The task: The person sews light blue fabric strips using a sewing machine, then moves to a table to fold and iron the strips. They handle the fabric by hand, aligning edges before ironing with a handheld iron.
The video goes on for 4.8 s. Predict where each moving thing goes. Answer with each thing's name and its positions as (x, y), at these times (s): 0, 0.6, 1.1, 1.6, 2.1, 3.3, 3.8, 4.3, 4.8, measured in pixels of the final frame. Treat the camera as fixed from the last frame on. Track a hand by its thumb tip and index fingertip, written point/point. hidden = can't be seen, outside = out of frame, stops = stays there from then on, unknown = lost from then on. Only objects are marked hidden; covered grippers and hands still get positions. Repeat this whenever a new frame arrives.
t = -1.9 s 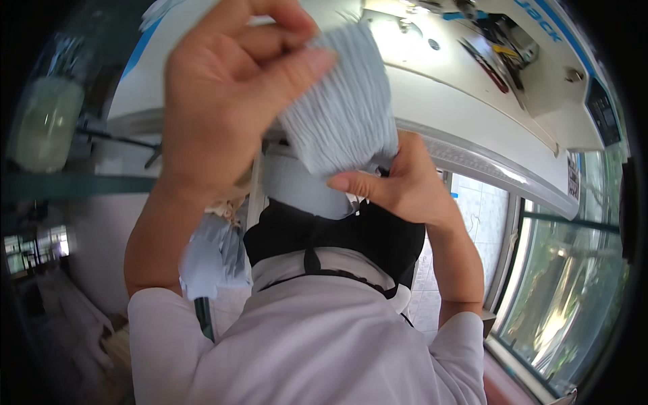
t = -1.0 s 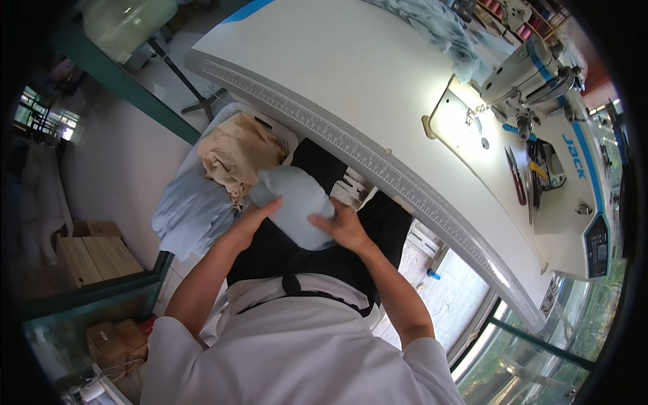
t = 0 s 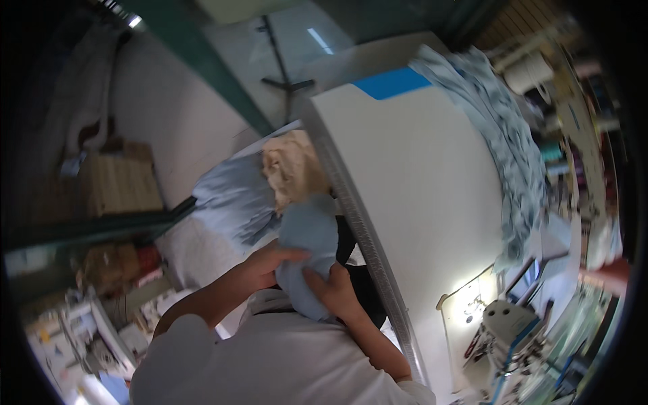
stack of light blue fabric strips: (307, 248) (193, 314) (122, 310) (97, 272) (74, 151) (102, 50) (143, 10) outside outside
left hand: (304, 253)/(312, 241) (174, 334)/(176, 309) (113, 331)/(113, 321) (83, 280)/(83, 271) (64, 156)/(68, 149) (99, 46)/(109, 39) (136, 3)/outside outside outside
right hand: (305, 273)/(308, 259) (272, 326)/(277, 314) (177, 302)/(184, 296) (57, 221)/(58, 219) unknown

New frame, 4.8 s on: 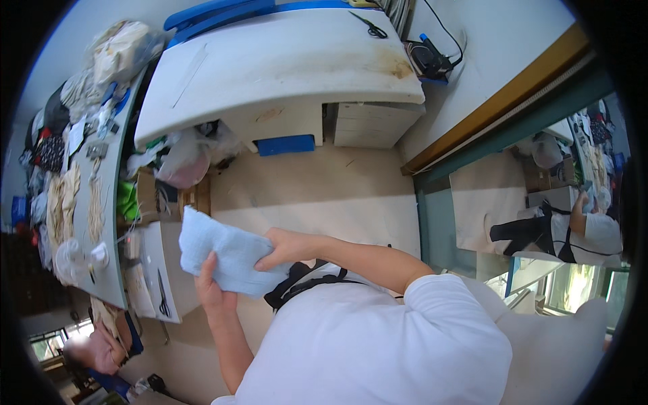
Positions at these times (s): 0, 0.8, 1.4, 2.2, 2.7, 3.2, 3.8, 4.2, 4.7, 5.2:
stack of light blue fabric strips: (229, 255) (286, 44) (267, 53) (267, 54) (267, 54) (267, 54) (262, 48) (261, 51) (260, 47) (253, 41)
white paper pattern strip: (190, 76) (190, 76) (190, 76) (184, 83) (134, 151) (111, 118) (117, 106) stops
left hand: (211, 254)/(208, 237) (236, 45)/(238, 46) (226, 60)/(223, 62) (191, 95)/(186, 97) (135, 161)/(136, 164) (114, 124)/(109, 123) (227, 56)/(226, 54) stops
right hand: (260, 272)/(255, 265) (328, 21)/(330, 23) (443, 87)/(451, 67) (271, 22)/(274, 24) (249, 12)/(254, 12) (280, 71)/(283, 73) (285, 42)/(289, 44) (288, 44)/(291, 46) (282, 42)/(287, 43) (263, 45)/(257, 40)

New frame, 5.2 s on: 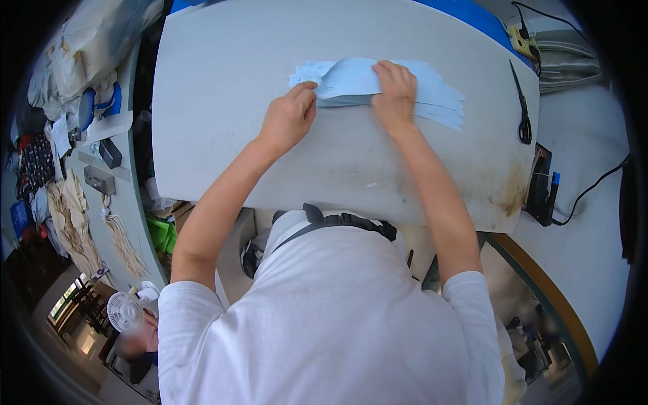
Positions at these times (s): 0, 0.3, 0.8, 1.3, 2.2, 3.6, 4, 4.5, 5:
sewn light blue fabric strip: (349, 78) (360, 126) (354, 144) (357, 140) (358, 140) (357, 142) (360, 144) stops
left hand: (311, 102)/(311, 100) (313, 137)/(313, 134) (302, 133)/(294, 141) (303, 130)/(301, 132) (305, 129)/(298, 135) (303, 154)/(303, 137) (304, 158)/(305, 143) stops
right hand: (381, 84)/(373, 69) (400, 142)/(394, 134) (419, 141)/(422, 132) (426, 133)/(438, 134) (407, 169)/(419, 160) (416, 170)/(421, 158) (327, 149)/(327, 141) (320, 142)/(320, 137) (321, 135)/(322, 134)

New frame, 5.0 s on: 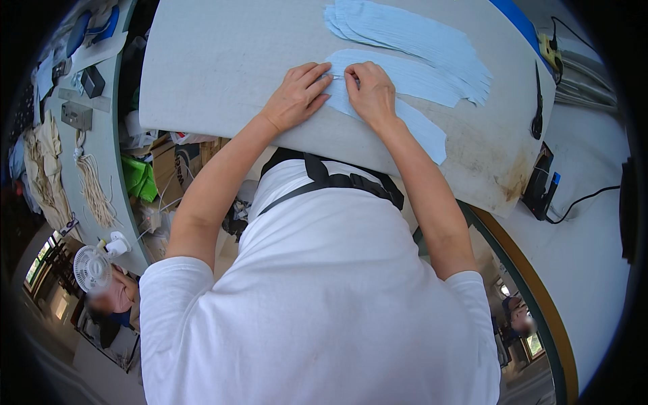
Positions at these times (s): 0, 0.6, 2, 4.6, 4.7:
sewn light blue fabric strip: (393, 93) (391, 93) (375, 89) stops
left hand: (325, 95)/(332, 78) (324, 96)/(328, 77) (318, 98)/(323, 77) (312, 100)/(320, 77) (311, 100)/(319, 77)
right hand: (348, 76)/(349, 74) (345, 76)/(349, 72) (407, 114)/(403, 109) unknown

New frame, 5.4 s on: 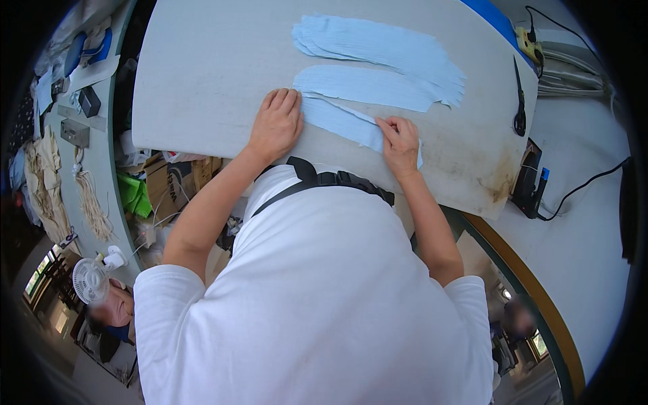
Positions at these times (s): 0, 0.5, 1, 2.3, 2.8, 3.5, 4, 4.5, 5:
left hand: (301, 115)/(300, 94) (302, 115)/(300, 94) (303, 116)/(298, 93) (308, 119)/(309, 95) (312, 121)/(316, 97) (307, 121)/(314, 97) (309, 121)/(314, 97) (309, 121)/(302, 95) (308, 120)/(297, 93)
right hand: (386, 132)/(377, 120) (387, 134)/(376, 122) (387, 132)/(375, 121) (388, 134)/(375, 121) (394, 137)/(382, 123) (414, 147)/(407, 137) (421, 121)/(424, 117) (413, 101)/(417, 107) (414, 105)/(420, 108)

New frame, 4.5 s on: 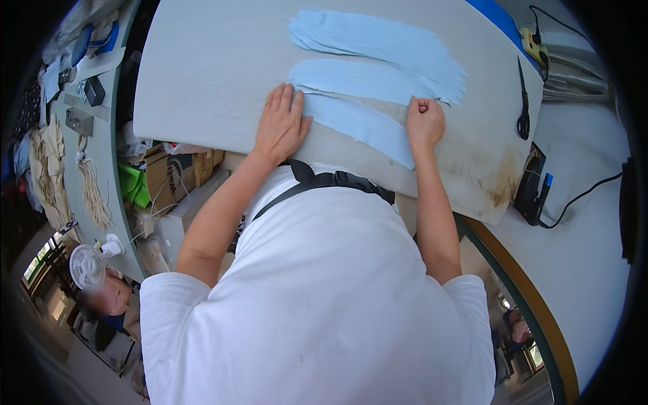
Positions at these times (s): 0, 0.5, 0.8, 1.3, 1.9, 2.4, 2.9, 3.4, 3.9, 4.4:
stack of light blue fabric strips: (381, 40) (381, 40) (381, 40) (381, 40) (381, 40) (381, 40) (381, 40) (381, 40) (370, 43) (375, 26)
left hand: (307, 116)/(302, 89) (306, 115)/(297, 87) (305, 114)/(296, 86) (302, 109)/(295, 86) (300, 108)/(292, 85) (299, 99)/(289, 84) (301, 91)/(291, 88) (297, 95)/(292, 88) (310, 33)/(285, 27) (320, 17)/(307, 13)
right hand: (414, 99)/(419, 106) (416, 103)/(422, 107) (415, 102)/(418, 107) (414, 108)/(416, 112) (408, 116)/(414, 116) (368, 160)/(371, 156) (435, 105)/(439, 109) (452, 94)/(461, 95) (426, 65)/(444, 59) (430, 47)/(442, 43)

